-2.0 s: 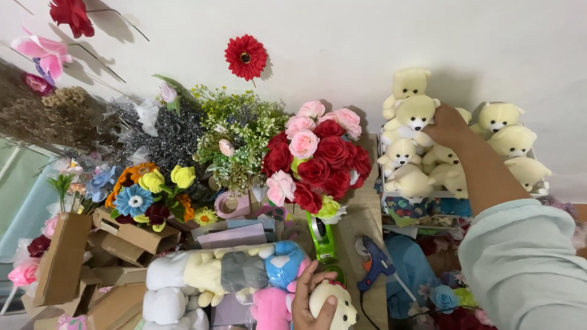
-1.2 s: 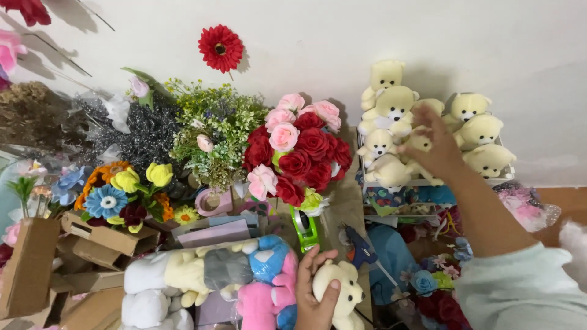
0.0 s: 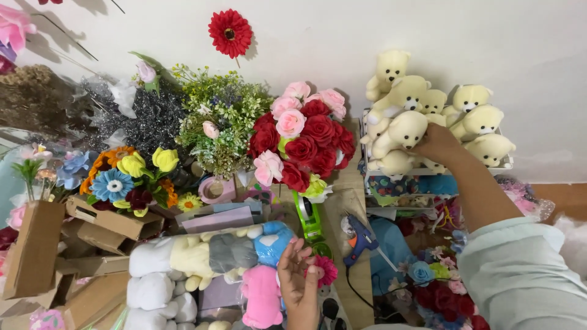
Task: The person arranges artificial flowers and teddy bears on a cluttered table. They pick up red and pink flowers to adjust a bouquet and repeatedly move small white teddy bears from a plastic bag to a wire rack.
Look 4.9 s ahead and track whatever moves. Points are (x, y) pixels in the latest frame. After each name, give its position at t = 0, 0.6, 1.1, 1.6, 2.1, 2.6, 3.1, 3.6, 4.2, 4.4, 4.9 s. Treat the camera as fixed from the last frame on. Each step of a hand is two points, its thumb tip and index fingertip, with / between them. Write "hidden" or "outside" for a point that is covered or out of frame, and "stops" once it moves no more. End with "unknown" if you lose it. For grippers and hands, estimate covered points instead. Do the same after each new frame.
cream teddy bear: (401, 135) (392, 132) (386, 133) (387, 135) (391, 131) (392, 132) stops
left hand: (310, 266)/(292, 242) (304, 271)/(286, 249) (338, 260)/(334, 236) (411, 188)/(391, 146) (405, 161)/(390, 148) (407, 170)/(390, 151) (404, 181)/(387, 150) (314, 277)/(309, 257) outside outside outside/(236, 318)
right hand: (401, 150)/(412, 130) (394, 143)/(398, 106) (388, 141)/(389, 107) (396, 146)/(389, 110) (395, 144)/(388, 109) (393, 136)/(399, 96) (428, 139)/(445, 113) (340, 225)/(342, 210) (222, 275)/(208, 265) (222, 253)/(190, 251) (229, 257)/(213, 233)

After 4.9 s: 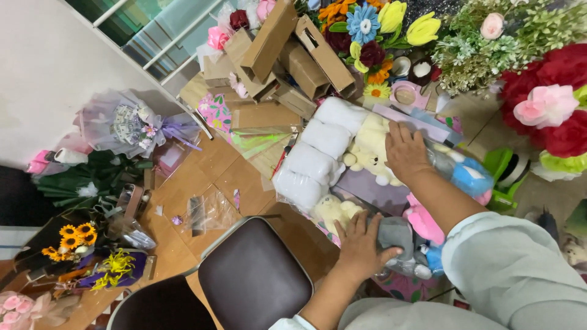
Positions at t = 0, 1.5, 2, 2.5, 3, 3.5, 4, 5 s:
cream teddy bear: (335, 213) outside outside outside stops
gray and white plush toy: (394, 237) hidden hidden (523, 223) outside outside (464, 205) (377, 198)
cream teddy bear with white muzzle: hidden hidden hidden hidden hidden (382, 236) (382, 236) (353, 235)
right hand: (385, 163)/(388, 133) outside outside outside outside outside (486, 237)/(511, 196) (358, 247)/(360, 227)

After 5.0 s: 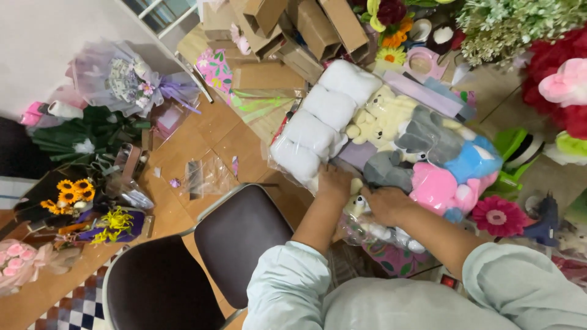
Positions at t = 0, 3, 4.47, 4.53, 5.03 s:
cream teddy bear with white muzzle: (359, 205) outside stops
cream teddy bear: hidden (497, 220) outside outside outside
clear plastic bag of plush toys: (381, 156) (392, 143) stops
left hand: (346, 193)/(345, 180) (463, 224)/(470, 219) (569, 228)/(559, 212) (561, 226)/(551, 211) (548, 219)/(545, 203)
right hand: (363, 218)/(366, 199) outside outside outside outside

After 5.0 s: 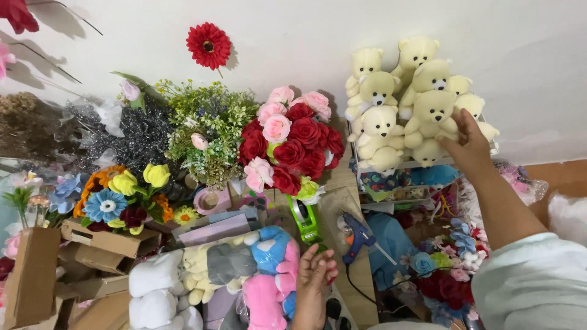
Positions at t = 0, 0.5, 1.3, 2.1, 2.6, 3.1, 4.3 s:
cream teddy bear: hidden (213, 265) (213, 265) (218, 279) (222, 288) (230, 308) (269, 307)
clear plastic bag of plush toys: (214, 286) (214, 286) (214, 286) (227, 303) (233, 302) (250, 302) (232, 285)
left hand: (321, 260)/(317, 246) (198, 294)/(194, 288) (219, 258)/(226, 284) (231, 269)/(237, 275) (235, 280)/(239, 282) (244, 302)/(243, 305) (258, 320)/(264, 329)

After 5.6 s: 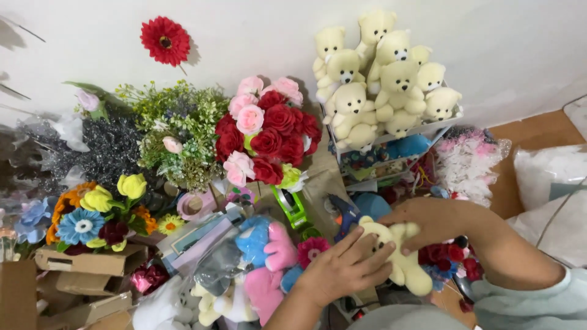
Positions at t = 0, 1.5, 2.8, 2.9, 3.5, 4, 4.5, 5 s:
cream teddy bear: (393, 251) (416, 28) (421, 30) (420, 31) (434, 10) stops
cream teddy bear with white muzzle: (216, 324) (216, 324) (216, 324) (216, 324) (216, 324) (216, 324) (216, 324) outside
cream teddy bear: (176, 322) (176, 322) (176, 322) (176, 322) (176, 322) (176, 322) (195, 300) (188, 314)
clear plastic bag of plush toys: (225, 284) (225, 284) (225, 284) (225, 284) (225, 284) (225, 284) (225, 284) (262, 283)
left hand: (382, 265)/(386, 268) (337, 238)/(341, 228) (335, 238)/(344, 229) (337, 236)/(345, 227) (333, 248)/(348, 230) (221, 300)/(215, 287) (230, 282)/(203, 301) (217, 313)/(199, 312)
right hand: (398, 252)/(370, 237) (409, 38)/(428, 14) (417, 44)/(428, 32) (415, 44)/(426, 30) (458, 52)/(482, 30) (333, 187)/(335, 166) (274, 308)/(259, 294) (285, 318)/(267, 307)

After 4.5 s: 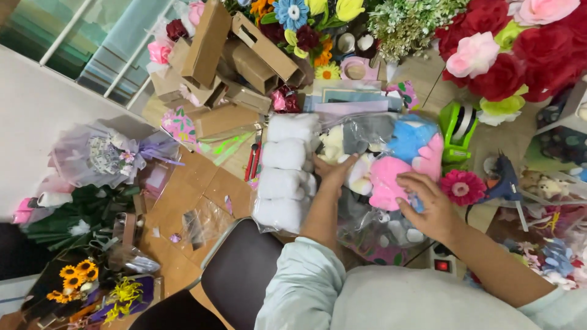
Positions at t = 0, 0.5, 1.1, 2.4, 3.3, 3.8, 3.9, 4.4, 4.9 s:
cream teddy bear with white muzzle: (360, 174) (351, 182) (445, 183) outside outside stops
cream teddy bear: (331, 145) (330, 149) (367, 156) (477, 152) outside outside outside outside outside
clear plastic bag of plush toys: (344, 179) (346, 183) (381, 144) stops
left hand: (357, 156)/(315, 154) (335, 169)/(318, 158) (407, 197)/(367, 186) (483, 186)/(459, 169) (583, 216)/outside outside outside outside outside
right hand: (398, 199)/(398, 180) (380, 216)/(373, 197) (446, 219)/(416, 178) outside outside outside outside outside outside

